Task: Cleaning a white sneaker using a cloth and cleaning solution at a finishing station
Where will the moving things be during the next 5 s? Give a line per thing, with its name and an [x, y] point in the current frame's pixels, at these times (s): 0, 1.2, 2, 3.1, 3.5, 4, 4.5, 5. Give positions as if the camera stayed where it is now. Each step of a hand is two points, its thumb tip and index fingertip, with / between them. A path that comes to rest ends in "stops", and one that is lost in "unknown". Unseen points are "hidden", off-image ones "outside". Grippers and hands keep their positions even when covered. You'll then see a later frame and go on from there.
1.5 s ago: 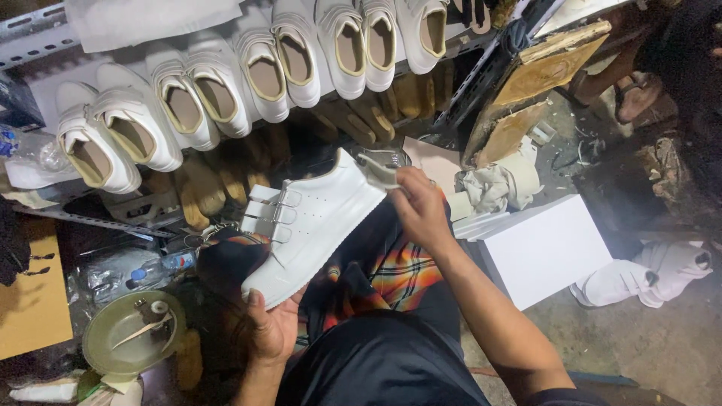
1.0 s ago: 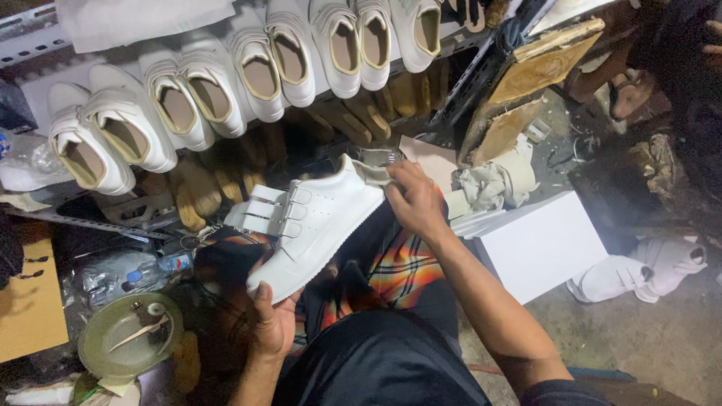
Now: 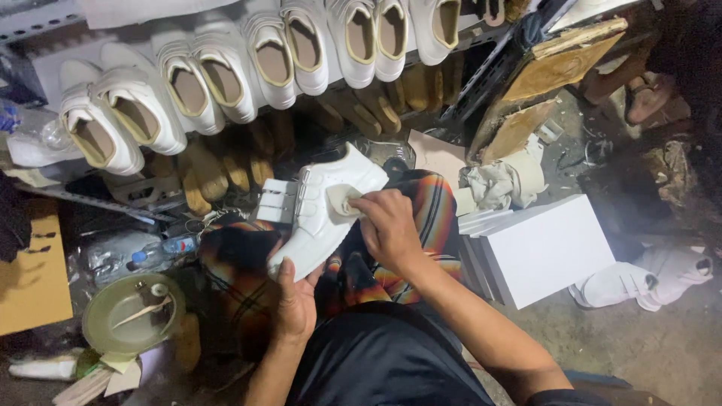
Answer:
small beige cleaning cloth: [342, 202] [297, 252] [330, 219] [374, 166] [356, 179] [365, 169] [342, 201] [367, 176]
left hand: [285, 260]/[284, 239] [285, 250]/[289, 238] [273, 264]/[276, 241] [281, 275]/[272, 242] [280, 272]/[273, 243] [280, 264]/[278, 240] [277, 258]/[292, 235] [274, 261]/[295, 237]
right hand: [368, 213]/[353, 203] [324, 269]/[310, 255] [357, 231]/[342, 220] [393, 181]/[385, 168] [386, 191]/[367, 179] [392, 184]/[381, 174] [377, 204]/[354, 201] [396, 188]/[382, 177]

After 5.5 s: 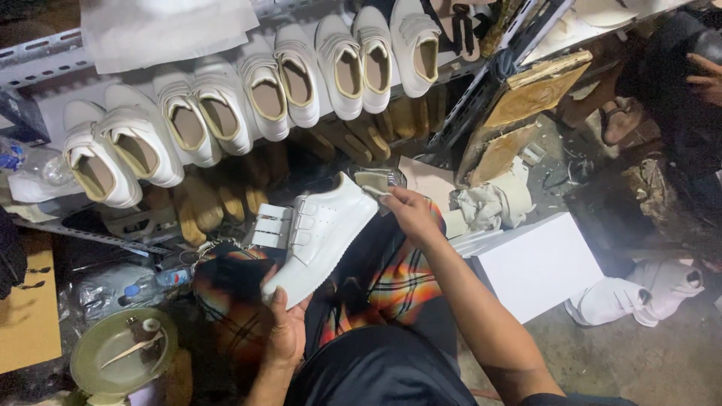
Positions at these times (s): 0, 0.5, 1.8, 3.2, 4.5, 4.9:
white sneaker with velcro straps: [319, 239] [316, 234] [322, 239] [316, 234] [317, 225] [317, 225]
small beige cleaning cloth: [373, 184] [345, 207] [379, 180] [332, 222] [294, 260] [304, 257]
left hand: [276, 290]/[275, 267] [276, 282]/[285, 259] [267, 289]/[288, 265] [277, 286]/[288, 263] [292, 278]/[286, 266] [287, 268]/[298, 262]
right hand: [385, 196]/[382, 210] [367, 218]/[354, 209] [389, 195]/[380, 194] [353, 227]/[342, 215] [326, 265]/[313, 258] [329, 267]/[319, 258]

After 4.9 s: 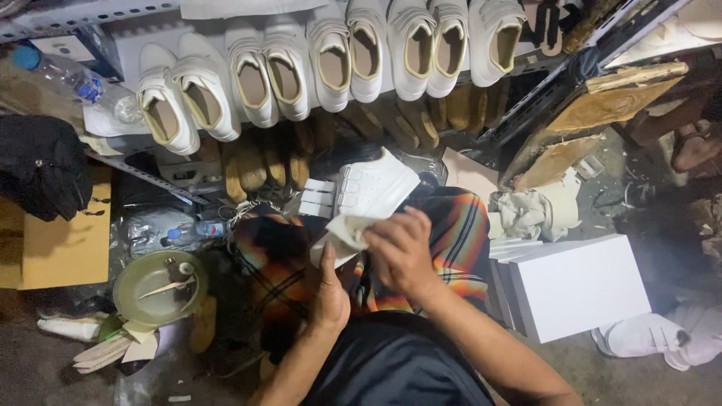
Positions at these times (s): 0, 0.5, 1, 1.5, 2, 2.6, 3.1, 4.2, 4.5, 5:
white sneaker with velcro straps: [362, 203] [362, 202] [361, 212] [375, 220] [375, 229] [363, 225] [362, 227] stops
small beige cleaning cloth: [349, 232] [348, 251] [434, 161] [421, 143] [414, 139] [393, 183] [390, 177] [376, 190] [380, 180] [372, 207]
left hand: [328, 240]/[337, 236] [318, 243]/[330, 235] [311, 260]/[329, 238] [309, 255]/[355, 248] [346, 294]/[371, 276] [335, 282]/[366, 274] [333, 284]/[361, 277] [329, 278]/[358, 271] [328, 279]/[362, 280] [332, 280]/[361, 276]
right hand: [372, 246]/[363, 236] [374, 254]/[361, 243] [451, 170]/[438, 167] [429, 154]/[424, 157] [422, 152]/[417, 151] [417, 198]/[406, 183] [412, 188]/[399, 179] [402, 195]/[393, 191] [405, 188]/[394, 180] [403, 220]/[387, 207]

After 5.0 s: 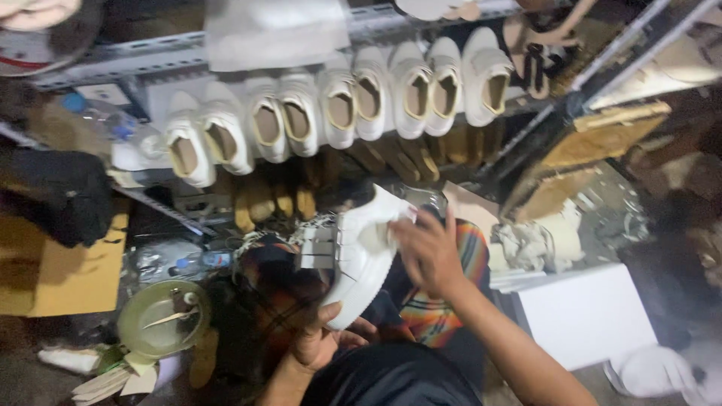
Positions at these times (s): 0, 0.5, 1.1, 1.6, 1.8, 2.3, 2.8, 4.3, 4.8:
white sneaker with velcro straps: [362, 254] [368, 254] [367, 253] [364, 251] [368, 253] [369, 251] [370, 248] [369, 248] [374, 243]
small beige cleaning cloth: [377, 236] [396, 213] [403, 205] [376, 237] [384, 220] [378, 258] [377, 256] [368, 262] [362, 264]
left hand: [339, 306]/[366, 304] [343, 310]/[365, 300] [342, 307]/[361, 292] [342, 303]/[361, 290] [344, 304]/[366, 297] [341, 303]/[366, 295] [342, 292]/[370, 290] [345, 294]/[366, 288] [355, 284]/[363, 279]
right hand: [406, 248]/[391, 235] [420, 227]/[411, 230] [423, 217]/[413, 225] [402, 244]/[392, 241] [410, 232]/[398, 224] [410, 258]/[397, 254] [394, 272]/[388, 259] [391, 277]/[376, 263] [386, 280]/[370, 269]

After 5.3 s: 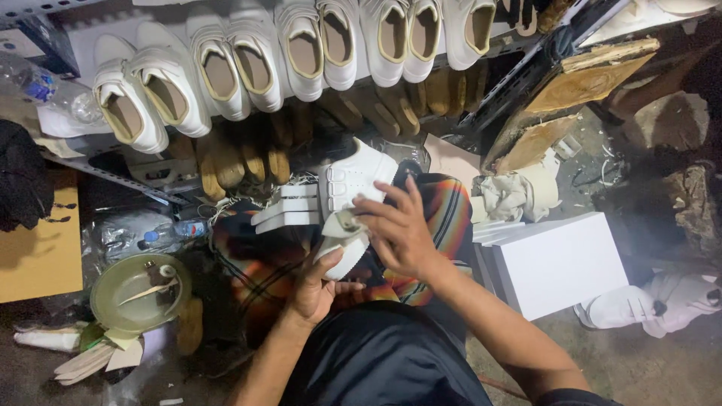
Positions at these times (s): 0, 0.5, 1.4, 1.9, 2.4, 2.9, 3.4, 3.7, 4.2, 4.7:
white sneaker with velcro straps: [354, 205] [351, 207] [355, 219] [350, 214] [343, 212] [343, 216] [348, 218] stops
small beige cleaning cloth: [343, 227] [347, 227] [390, 173] [364, 197] [344, 246] [339, 244] [358, 207] [345, 222] [359, 207] [354, 215]
left hand: [343, 252]/[342, 237] [336, 252]/[347, 248] [326, 272]/[360, 264] [324, 264]/[356, 257] [319, 265]/[342, 255] [314, 268]/[336, 253] [317, 272]/[345, 263] [320, 266]/[346, 260] [324, 271]/[351, 263] [327, 274]/[350, 266]
right hand: [370, 232]/[354, 223] [373, 236]/[357, 225] [410, 180]/[399, 175] [388, 199]/[376, 201] [376, 242]/[356, 236] [370, 254]/[350, 241] [385, 220]/[373, 212] [372, 234]/[357, 223] [385, 205]/[370, 202] [392, 213]/[371, 224]

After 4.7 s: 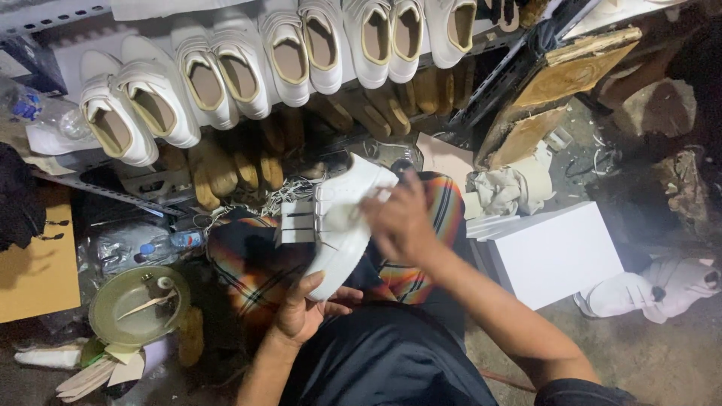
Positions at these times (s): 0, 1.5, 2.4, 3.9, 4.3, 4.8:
small beige cleaning cloth: [344, 217] [358, 192] [347, 220] [347, 230] [361, 197] [331, 265]
left hand: [321, 277]/[345, 268] [323, 278]/[341, 263] [323, 277]/[346, 269] [313, 274]/[342, 269] [322, 269]/[353, 263] [309, 261]/[325, 251]
right hand: [381, 213]/[361, 225] [383, 193]/[373, 186] [372, 219]/[363, 218] [373, 230]/[355, 223] [387, 206]/[369, 194] [358, 275]/[335, 270]

